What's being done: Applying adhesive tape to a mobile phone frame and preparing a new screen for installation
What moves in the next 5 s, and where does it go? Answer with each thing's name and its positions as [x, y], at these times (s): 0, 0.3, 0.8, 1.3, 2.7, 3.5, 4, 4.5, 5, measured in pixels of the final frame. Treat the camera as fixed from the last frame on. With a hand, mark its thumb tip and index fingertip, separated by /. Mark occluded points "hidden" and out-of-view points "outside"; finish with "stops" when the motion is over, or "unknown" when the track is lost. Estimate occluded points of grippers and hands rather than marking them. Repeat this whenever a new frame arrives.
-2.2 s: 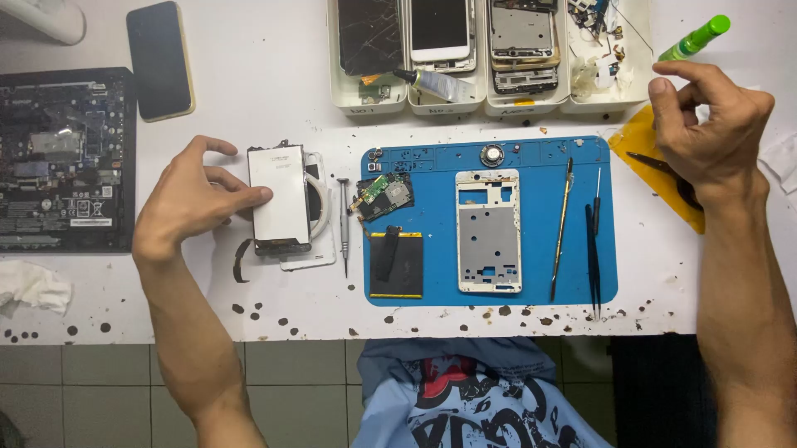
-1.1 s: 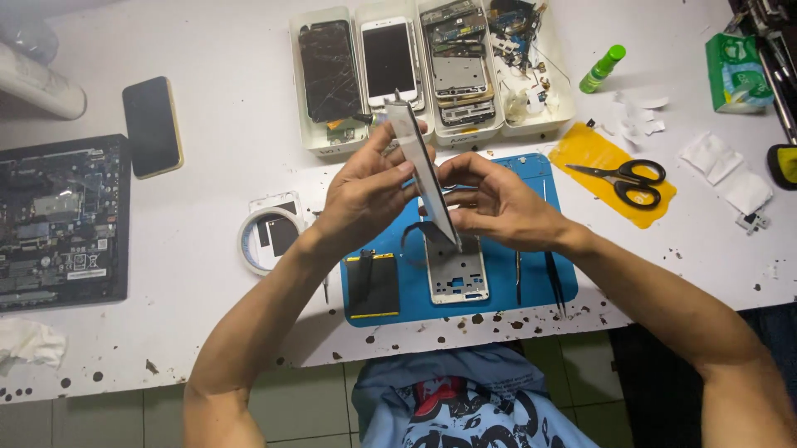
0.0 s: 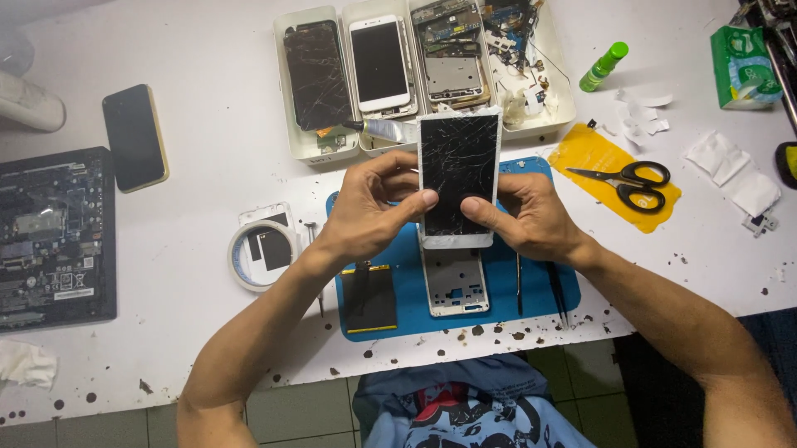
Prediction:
cracked phone screen with white backing: [458, 178] [461, 181] [461, 174] [399, 142] [340, 158] [223, 221] [240, 251] [256, 255] [253, 256]
left hand: [432, 194]/[438, 167] [435, 197]/[440, 169] [444, 215]/[439, 163] [401, 184]/[387, 132] [309, 156]/[376, 120] [212, 216]/[229, 201] [241, 249]/[221, 227] [253, 255]/[230, 239] [210, 239]/[216, 245]
right hand: [467, 206]/[455, 204] [465, 202]/[458, 207] [470, 200]/[460, 195] [486, 172]/[471, 158] [467, 198]/[452, 187] [473, 189]/[471, 175] [471, 198]/[467, 182] [469, 204]/[464, 184] [467, 207]/[461, 184]

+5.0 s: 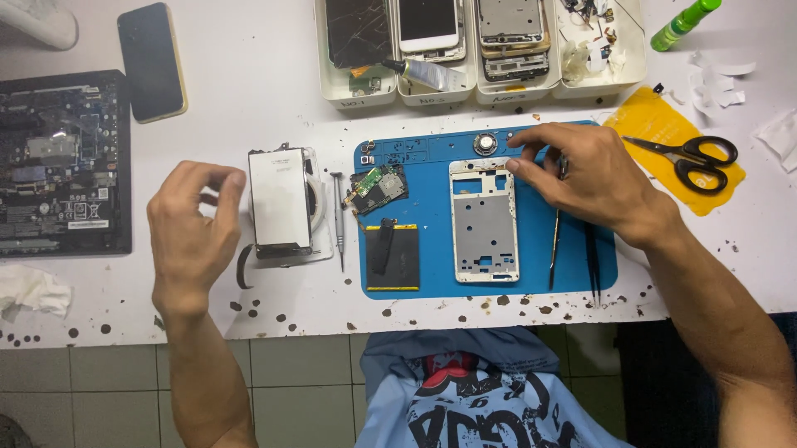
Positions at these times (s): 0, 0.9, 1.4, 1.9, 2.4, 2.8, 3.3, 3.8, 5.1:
cracked phone screen with white backing: [279, 200] [284, 178] [279, 201] stops
roll of white adhesive tape: [301, 209] [316, 187] [399, 128] [477, 98] [487, 107] [499, 123] [526, 148] [499, 185] [473, 181]
black-handled scissors: [682, 157] [682, 157] [682, 157] [682, 157] [682, 157] [682, 157] [682, 157] hidden [741, 143]
left hand: [235, 176]/[241, 184] [325, 223]/[278, 154] [310, 232]/[274, 186] [417, 206]/[379, 90] [504, 180]/[499, 57] [519, 190]/[505, 61] [523, 188]/[535, 126] [521, 198]/[524, 127] [481, 212]/[482, 148]
right hand: [512, 169]/[509, 142] [315, 199]/[311, 141] [445, 156]/[429, 78] [499, 148]/[502, 37] [520, 106]/[515, 75] [520, 87]/[527, 55] [515, 88]/outside [522, 86]/outside [759, 176]/[762, 97]

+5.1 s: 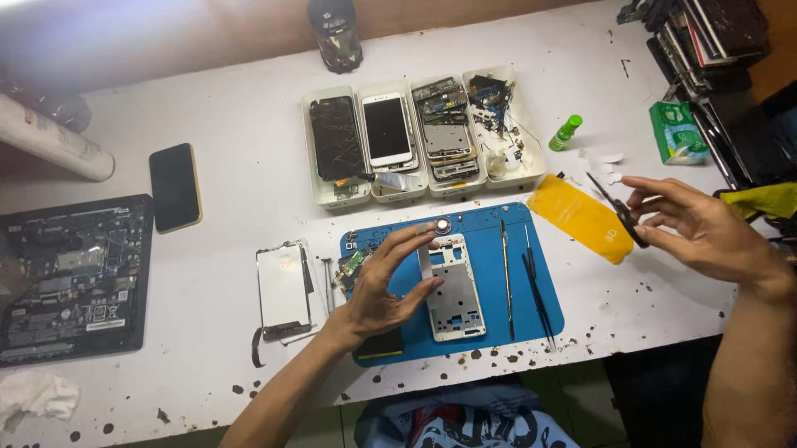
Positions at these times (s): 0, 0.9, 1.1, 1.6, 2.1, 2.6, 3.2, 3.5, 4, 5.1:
black-handled scissors: [621, 213] [524, 258] [519, 260] [516, 237] [535, 241] [532, 253] [532, 261] [531, 262] [542, 246] [494, 265]
right hand: [640, 235]/[624, 181] [534, 278]/[499, 254] [527, 274]/[495, 257] [526, 255]/[483, 222] [551, 257]/[506, 230] [544, 264]/[506, 242] [546, 266]/[509, 252] [544, 267]/[507, 253] [554, 263]/[513, 236] [505, 273]/[472, 258]

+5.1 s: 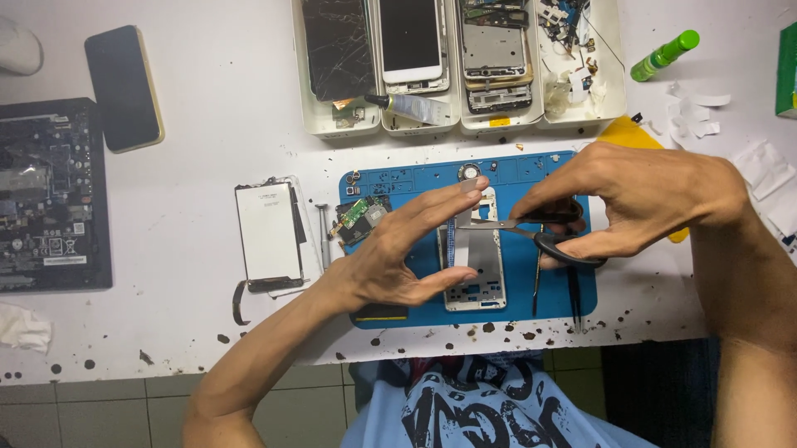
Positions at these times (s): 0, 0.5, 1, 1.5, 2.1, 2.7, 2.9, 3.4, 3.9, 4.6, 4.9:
roll of white adhesive tape: [458, 241] [459, 243] [459, 242] [459, 241] [456, 238] [458, 241] [460, 240] [456, 230] [456, 221] stops
black-handled scissors: [532, 231] [526, 233] [521, 229] [523, 228] [578, 216] [502, 197] [523, 200] [533, 165] [533, 131] [510, 132] [527, 138]
short strip of white tape: hidden hidden hidden hidden [457, 181] [450, 172] [447, 166] [448, 183] [442, 174] [461, 168] [458, 169]
left hand: [478, 273]/[473, 198] [479, 275]/[474, 198] [477, 275]/[475, 198] [479, 274]/[475, 193] [475, 270]/[457, 177] [482, 269]/[449, 164] [478, 254]/[448, 160] [460, 234]/[446, 177] [468, 230]/[442, 171] [477, 241]/[464, 174] [479, 236]/[463, 170]
right hand: [553, 256]/[510, 226] [539, 263]/[499, 236] [544, 254]/[496, 226] [545, 252]/[500, 229] [559, 264]/[536, 202] [470, 238]/[478, 203] [476, 241]/[489, 201] [480, 213]/[495, 172] [482, 182]/[497, 134] [477, 178]/[482, 130] [484, 184]/[492, 131]

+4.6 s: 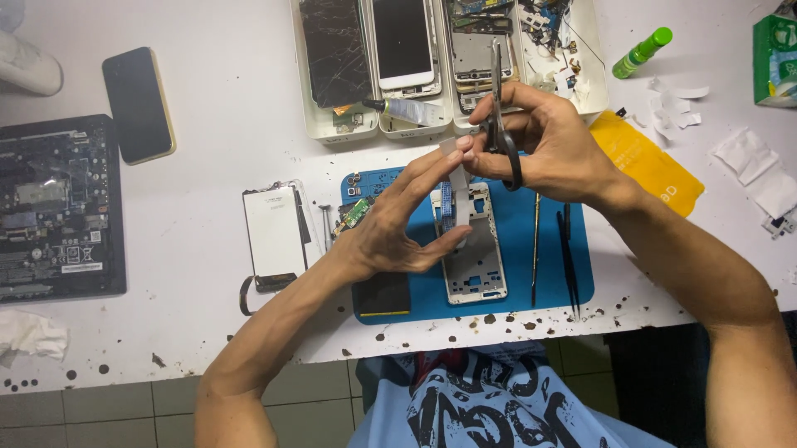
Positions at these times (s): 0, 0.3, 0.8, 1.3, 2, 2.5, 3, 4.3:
black-handled scissors: [497, 122] [512, 125] [517, 123] [532, 128] [549, 201] [534, 201] [514, 200] [637, 170]
left hand: [471, 227]/[455, 160] [473, 222]/[453, 155] [469, 218]/[463, 164] [469, 219]/[462, 160] [468, 218]/[462, 163] stops
right hand: [468, 166]/[471, 122] [475, 170]/[480, 121] [479, 161]/[484, 111] [503, 183]/[491, 110] [555, 251]/[527, 203] [545, 251]/[512, 203] [514, 243]/[491, 204] [615, 203]/[659, 178]

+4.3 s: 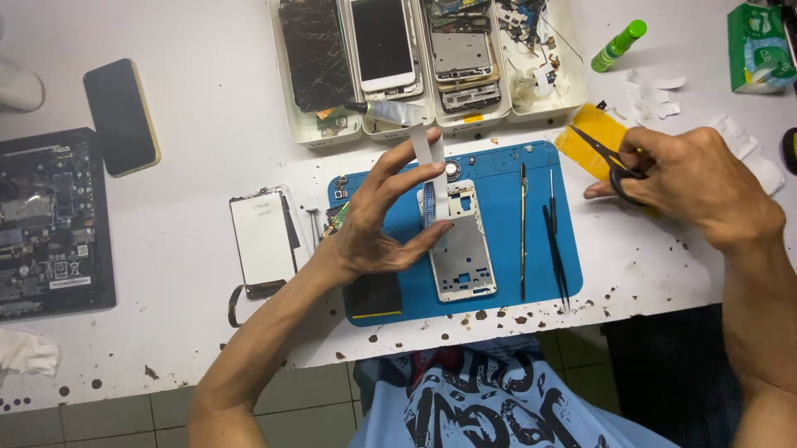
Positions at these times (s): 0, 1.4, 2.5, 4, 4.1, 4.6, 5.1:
cracked phone screen with white backing: [263, 241] [263, 241] [263, 241] [393, 178] [413, 155] [455, 136] [459, 140]
roll of white adhesive tape: [435, 203] [557, 157] [623, 145] stops
black-handled scissors: [613, 162] hidden [640, 177] stops
short strip of white tape: [420, 143] [360, 157] hidden [335, 103] [344, 73] [415, 55] [421, 59]
short strip of white tape: [437, 159] [387, 172] [415, 224] [496, 176] [494, 159] [451, 121] [443, 123]
left hand: [452, 221]/[439, 168] [410, 240]/[380, 183] [417, 309]/[394, 207] [378, 179]/[352, 110] [399, 158]/[366, 86] [428, 127]/[422, 63] [424, 134]/[423, 72]
right hand: [596, 195]/[638, 168] [563, 212]/[565, 182] [428, 212]/[426, 159] [497, 192]/[517, 84] [497, 161]/[507, 70] [456, 110]/[456, 36] [448, 110]/[458, 34]

